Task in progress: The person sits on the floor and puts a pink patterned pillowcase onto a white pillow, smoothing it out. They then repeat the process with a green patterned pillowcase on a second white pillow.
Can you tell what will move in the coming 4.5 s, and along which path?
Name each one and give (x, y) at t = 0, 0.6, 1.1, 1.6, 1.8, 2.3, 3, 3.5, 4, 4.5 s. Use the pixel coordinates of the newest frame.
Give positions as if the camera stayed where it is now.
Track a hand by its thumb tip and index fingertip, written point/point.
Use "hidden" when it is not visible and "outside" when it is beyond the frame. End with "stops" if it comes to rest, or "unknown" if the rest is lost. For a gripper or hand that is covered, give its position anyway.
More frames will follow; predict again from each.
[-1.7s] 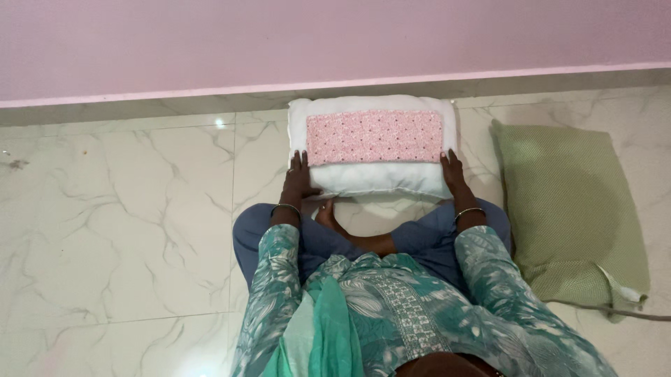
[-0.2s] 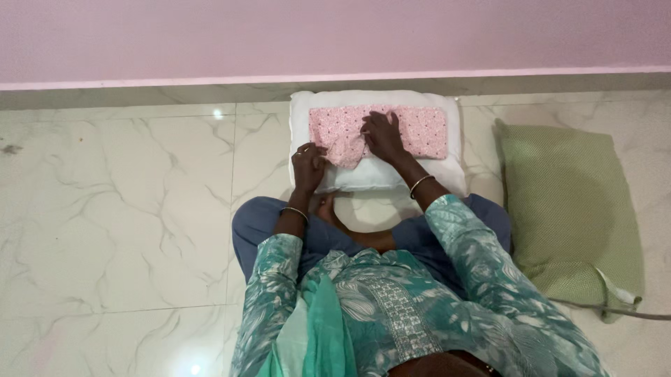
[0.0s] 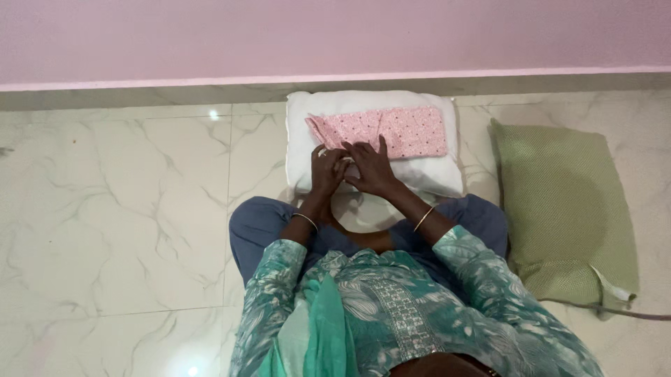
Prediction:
pink patterned pillowcase: (380, 132) (410, 154) (424, 165) (428, 42) (414, 62) (380, 149) (379, 135) (377, 132) (377, 139) (375, 131)
left hand: (347, 160)/(345, 155) (356, 176)/(364, 151) (304, 110)/(321, 94) (207, 5)/(218, 1) (228, 82)/(242, 86) (272, 185)/(267, 193) (278, 143)/(278, 155) (291, 141)/(277, 138) (282, 146)/(285, 125) (275, 120)/(273, 108)
right hand: (349, 178)/(347, 147) (473, 139)/(463, 128) (560, 89)/(548, 87) outside (617, 76)/(606, 72) (516, 194)/(513, 190) (483, 150)/(487, 146) (458, 129)/(475, 118) (444, 130)/(450, 118) (459, 102)/(462, 98)

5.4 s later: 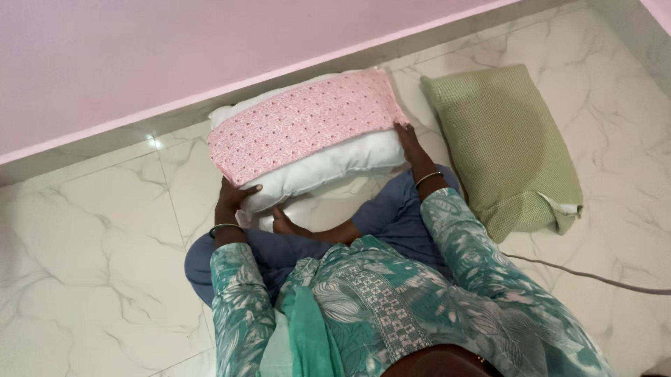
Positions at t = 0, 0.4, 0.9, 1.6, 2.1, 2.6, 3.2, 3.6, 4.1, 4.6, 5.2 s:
pink patterned pillowcase: (306, 121) (306, 121) (306, 121) (306, 121) (279, 122) (270, 132) (233, 165) (276, 130) (350, 174) (321, 150) (147, 91)
white pillow: (317, 157) (297, 162) (296, 158) (299, 154) (303, 159) stops
left hand: (260, 186)/(230, 169) (241, 185)/(194, 184) (242, 184)/(197, 193) (240, 179)/(198, 184) (227, 171)/(204, 172) (263, 144)/(227, 113) (293, 113)/(273, 112) (173, 121)/(147, 85) (318, 149)/(316, 146) (235, 121)/(235, 125) (40, 75)/(9, 50)
right hand: (392, 116)/(406, 119) (372, 149)/(385, 120) (371, 149)/(373, 131) (372, 143)/(375, 124) (382, 108)/(387, 100) (363, 105)/(356, 98) (346, 127)/(350, 111) (423, 32)/(418, 32) (396, 92)/(391, 98) (396, 69)/(406, 77) outside

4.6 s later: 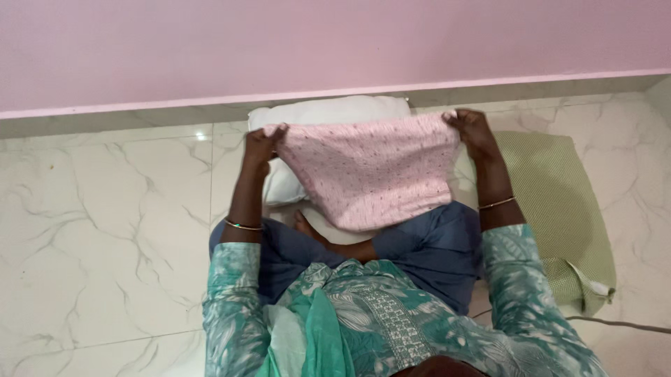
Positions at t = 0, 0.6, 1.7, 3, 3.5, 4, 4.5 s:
pink patterned pillowcase: (372, 168) (261, 82) (265, 73) (317, 150) stops
white pillow: (327, 115) (327, 115) (327, 115) (327, 115) (327, 115) (327, 115) (391, 146)
left hand: (284, 126)/(281, 130) (152, 52)/(135, 27) (288, 164)/(277, 150) (264, 156)/(250, 136) (263, 160)/(231, 149) (258, 140)/(251, 112) (277, 173)/(251, 172)
right hand: (442, 113)/(449, 122) outside/(380, 12) unknown

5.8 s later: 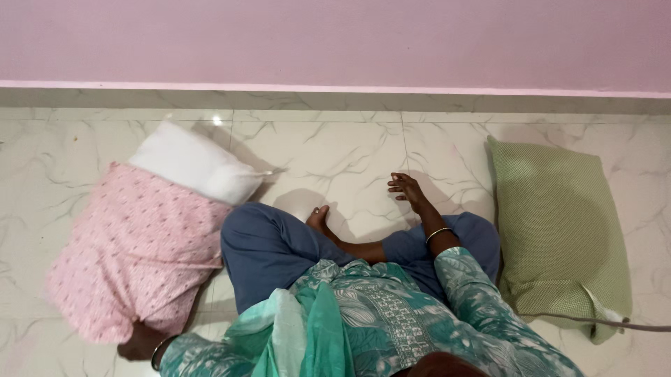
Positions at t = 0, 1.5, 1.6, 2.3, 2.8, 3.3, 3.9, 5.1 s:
pink patterned pillowcase: (136, 249) (127, 273) stops
white pillow: (183, 178) (166, 182) stops
green patterned pillowcase: (562, 230) (554, 220) (528, 198) (375, 167) (369, 168) (362, 162) (361, 165) (365, 180)
white pillow: (608, 309) (606, 296) (593, 264) (449, 168) (446, 167) (440, 157) (443, 156) (440, 204)
left hand: (136, 294)/(135, 313) (304, 217)/(302, 193) (304, 217)/(300, 195) (309, 207)/(300, 158) (297, 207)/(291, 164) (296, 208)/(284, 166) (293, 204)/(282, 166) (286, 195)/(279, 169)
right hand: (392, 175)/(390, 174) (519, 206)/(523, 199) (496, 196)/(496, 186) (370, 196)/(362, 182) (434, 179)/(434, 179) (432, 174)/(440, 193) (434, 173)/(435, 180) (444, 165)/(446, 155)

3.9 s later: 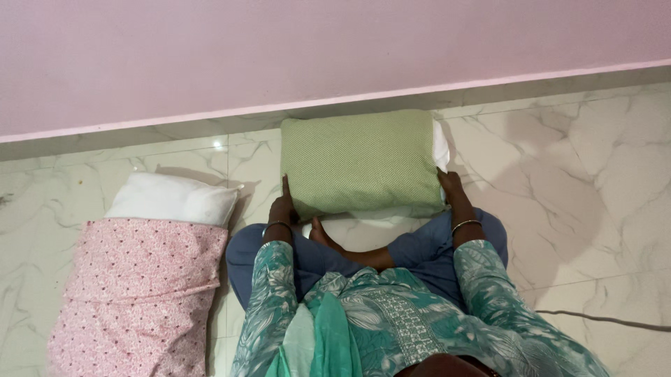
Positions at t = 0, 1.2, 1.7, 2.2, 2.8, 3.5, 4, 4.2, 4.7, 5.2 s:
green patterned pillowcase: (360, 164) (364, 179) (341, 182) (326, 192) (307, 182) (326, 160) (328, 166) (334, 169) (320, 159) (343, 152)
white pillow: (440, 147) (441, 195) (406, 202) (375, 172) (354, 138) (330, 94) (412, 154) (412, 157) (406, 149) (424, 147)
left hand: (297, 209)/(282, 173) (289, 201)/(279, 176) (374, 124)/(374, 118) (325, 126)/(323, 123) (295, 138)/(293, 142) (264, 112)/(258, 113) (381, 204)/(366, 189) (372, 212)/(368, 206) (329, 190)/(328, 188) (301, 206)/(290, 179)
right hand: (433, 164)/(436, 170) (442, 155)/(443, 145) (391, 189)/(395, 137) (386, 172)/(387, 141) (400, 175)/(407, 169) (406, 119)/(412, 112) (420, 167)/(423, 168) (421, 175)/(430, 174) (444, 149)/(448, 149) (432, 158)/(446, 147)

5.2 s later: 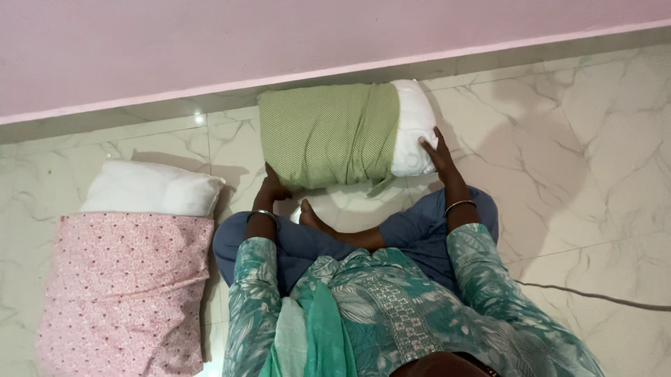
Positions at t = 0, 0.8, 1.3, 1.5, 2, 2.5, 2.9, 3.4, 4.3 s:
green patterned pillowcase: (329, 136) (331, 142) (338, 148) (337, 155) (329, 156) (317, 159) (323, 144) (321, 148) (315, 139)
white pillow: (411, 129) (425, 138) (421, 148) (419, 151) (425, 154) (409, 149) (398, 130) (395, 129) (405, 126)
left hand: (288, 193)/(276, 166) (230, 178)/(229, 176) (293, 161)/(278, 142) (289, 168)/(282, 160) (326, 125)/(315, 114) (252, 129)/(248, 133) (298, 188)/(262, 152) (280, 196)/(262, 154) (275, 176)/(257, 157)
right hand: (420, 140)/(434, 128) (439, 150)/(449, 141) (428, 129)/(448, 127) (421, 146)/(427, 133) (426, 155)/(429, 133) (447, 138)/(450, 122) (415, 156)/(428, 122) (403, 180)/(402, 134) (420, 164)/(427, 125)

